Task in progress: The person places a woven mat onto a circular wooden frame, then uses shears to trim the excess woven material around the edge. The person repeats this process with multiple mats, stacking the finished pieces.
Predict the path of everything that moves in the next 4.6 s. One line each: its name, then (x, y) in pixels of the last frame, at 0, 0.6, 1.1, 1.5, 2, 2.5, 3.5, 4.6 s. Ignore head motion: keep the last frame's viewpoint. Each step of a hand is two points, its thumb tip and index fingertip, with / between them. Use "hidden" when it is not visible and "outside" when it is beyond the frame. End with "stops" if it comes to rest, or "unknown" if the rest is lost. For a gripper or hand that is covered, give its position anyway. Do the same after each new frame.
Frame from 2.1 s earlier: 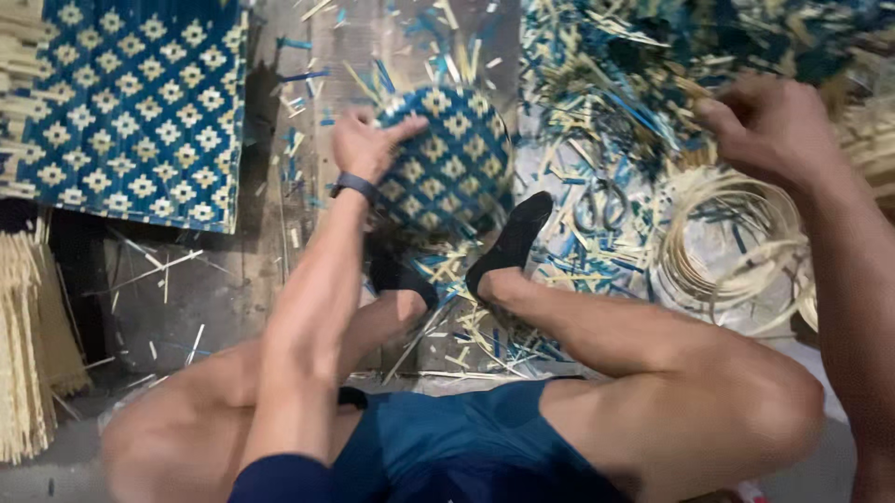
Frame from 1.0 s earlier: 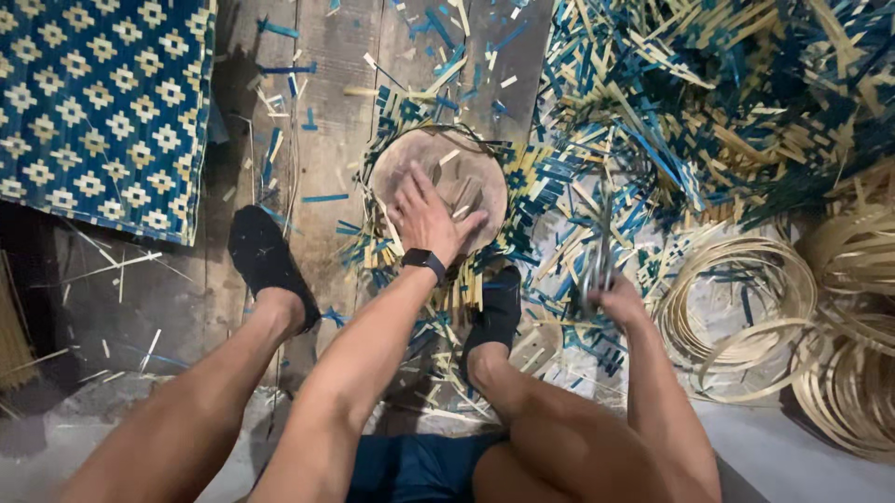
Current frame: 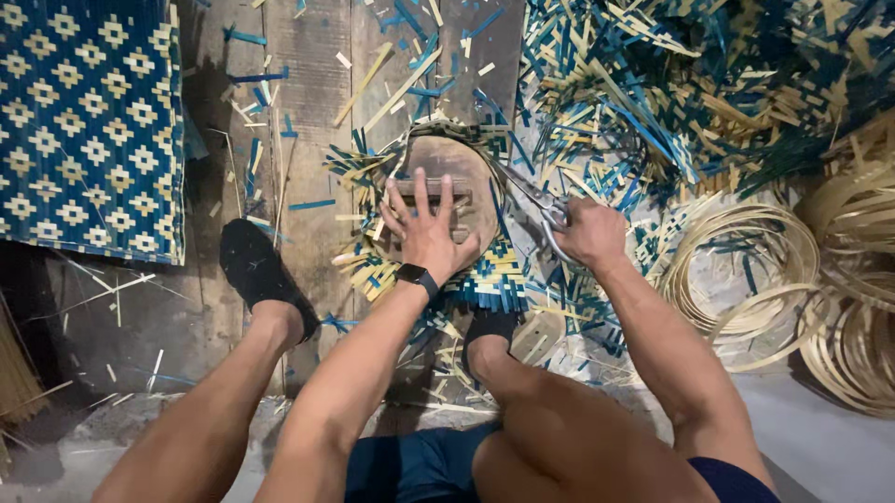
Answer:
round wooden mold with two cleats: (442, 203) (446, 203) (451, 207) (447, 218) (445, 220) (433, 222) (427, 234) (431, 236)
large metal shears: (543, 205) (536, 243) (516, 187) (517, 173) (520, 175) (522, 210) (529, 198) (624, 207)
blue-and-yellow woven mat offcut: hidden hidden hidden hidden hidden hidden (353, 181) (394, 143)
left hand: (475, 236)/(447, 177) (471, 246)/(460, 180) (467, 256)/(466, 186) (457, 269)/(480, 202) (437, 276)/(483, 229) (459, 247)/(412, 184) (452, 274)/(446, 200) (394, 194)/(348, 160)
right hand: (539, 219)/(564, 206) (541, 254)/(557, 233) (534, 211)/(556, 197) (538, 200)/(549, 180) (534, 196)/(546, 189) (532, 212)/(549, 187) (528, 207)/(549, 189) (590, 212)/(615, 228)

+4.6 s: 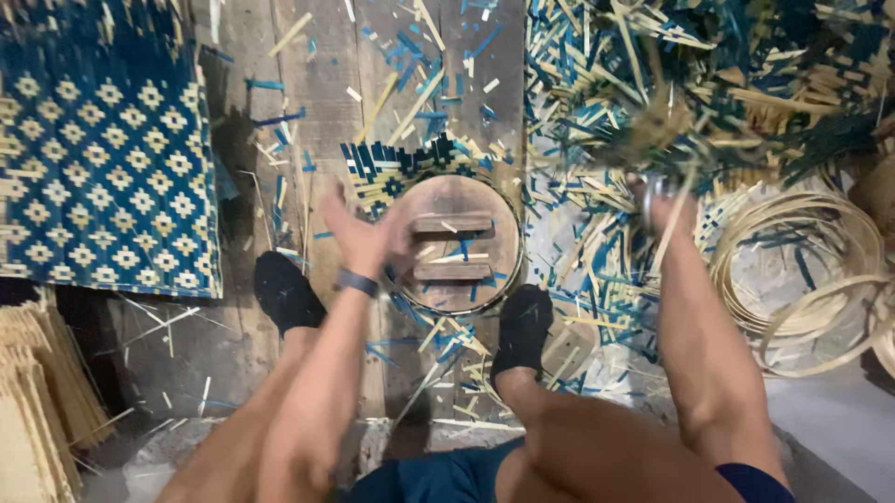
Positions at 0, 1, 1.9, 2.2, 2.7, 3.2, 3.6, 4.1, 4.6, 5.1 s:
round blue-and-cream woven tray with bamboo rim: (450, 240) (455, 234) (463, 237) (468, 239) (460, 219) (460, 224) stops
round wooden mold with two cleats: (452, 245) (456, 237) (464, 242) (469, 242) (461, 218) (461, 226) stops
large metal shears: (652, 189) (641, 206) (641, 206) (641, 206) (634, 242) (645, 297) (545, 205) (560, 204) (558, 187) (546, 189)
small woven mat offcut: hidden (511, 169) (509, 124) hidden hidden hidden hidden hidden hidden hidden
blue-and-yellow woven mat offcut: (392, 168) (392, 168) (392, 168) (392, 168) (460, 112) (469, 111) (474, 106) (497, 113) (544, 109) (545, 121)
left hand: (411, 209)/(364, 182) (423, 194)/(410, 188) (422, 197)/(385, 183) (506, 272)/(453, 217) (493, 259)/(455, 188) (495, 231)/(427, 194) (498, 209)/(426, 193) (507, 231)/(447, 184) (507, 251)/(469, 183) (493, 272)/(487, 201)
right hand: (620, 196)/(651, 209) (480, 196)/(478, 156) (510, 163)/(532, 133) (645, 220)/(685, 199) (631, 254)/(645, 231) (621, 296)/(636, 283) (559, 220)/(579, 202) (573, 209)/(585, 192) (577, 194)/(585, 179) (592, 202)/(597, 176)

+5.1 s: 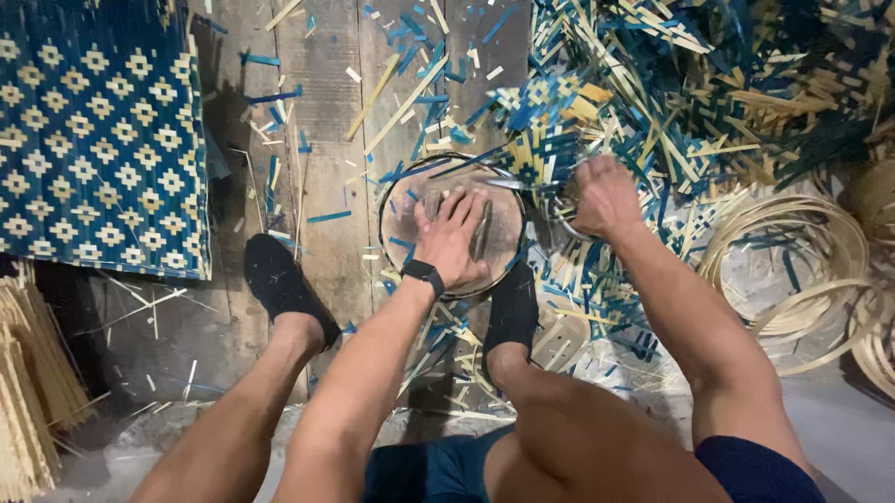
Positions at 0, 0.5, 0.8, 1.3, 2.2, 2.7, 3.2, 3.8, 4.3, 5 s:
round blue-and-cream woven tray with bamboo rim: (452, 224) (456, 227) (447, 230) (442, 228) (453, 235) (453, 235) (453, 235) (458, 240) (461, 251) (465, 207)
round wooden mold with two cleats: (452, 225) (456, 228) (447, 232) (442, 228) (453, 235) (453, 235) (453, 235) (458, 240) (460, 251) (465, 207)
large metal shears: (545, 187) (533, 186) (533, 184) (530, 183) (640, 288) (710, 158) (612, 147) (613, 190) stops
blue-and-yellow woven mat offcut: (545, 119) (550, 134) (550, 130) (572, 130) (584, 22) (584, 22) (584, 22) hidden hidden hidden
left hand: (482, 270)/(480, 196) (482, 270)/(484, 198) (467, 276)/(489, 214) (471, 267)/(447, 191) (460, 278)/(458, 198) (465, 270)/(452, 190) (447, 248)/(445, 201) (449, 166)/(442, 169) (459, 178)/(450, 173) (406, 232)/(397, 230)
right hand: (585, 206)/(592, 179) (562, 211)/(569, 190) (575, 206)/(587, 195) (583, 189)/(578, 195) (626, 304)/(643, 302) (698, 178)/(708, 190) (608, 162)/(633, 159) (570, 232)/(588, 213) (517, 233)/(525, 233) (532, 226)/(538, 218)

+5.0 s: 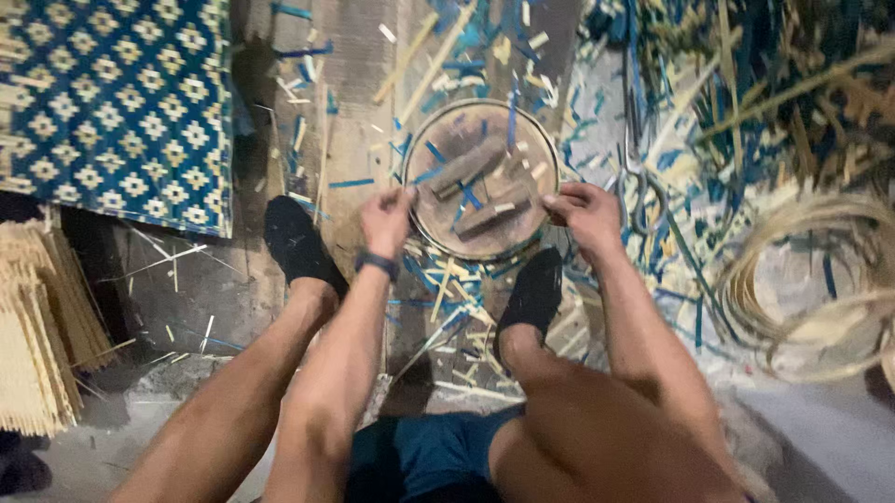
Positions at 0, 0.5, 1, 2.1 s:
round blue-and-cream woven tray with bamboo rim: (480, 179) (471, 175) (515, 192) outside
round wooden mold with two cleats: (480, 179) (471, 175) (524, 225) (584, 239)
left hand: (417, 203)/(408, 201) (437, 236)/(434, 241) (460, 249)/(446, 211) (380, 112)/(382, 99)
right hand: (545, 206)/(553, 198) (530, 207)/(543, 200) (564, 186)/(518, 181) (650, 241)/(607, 199)

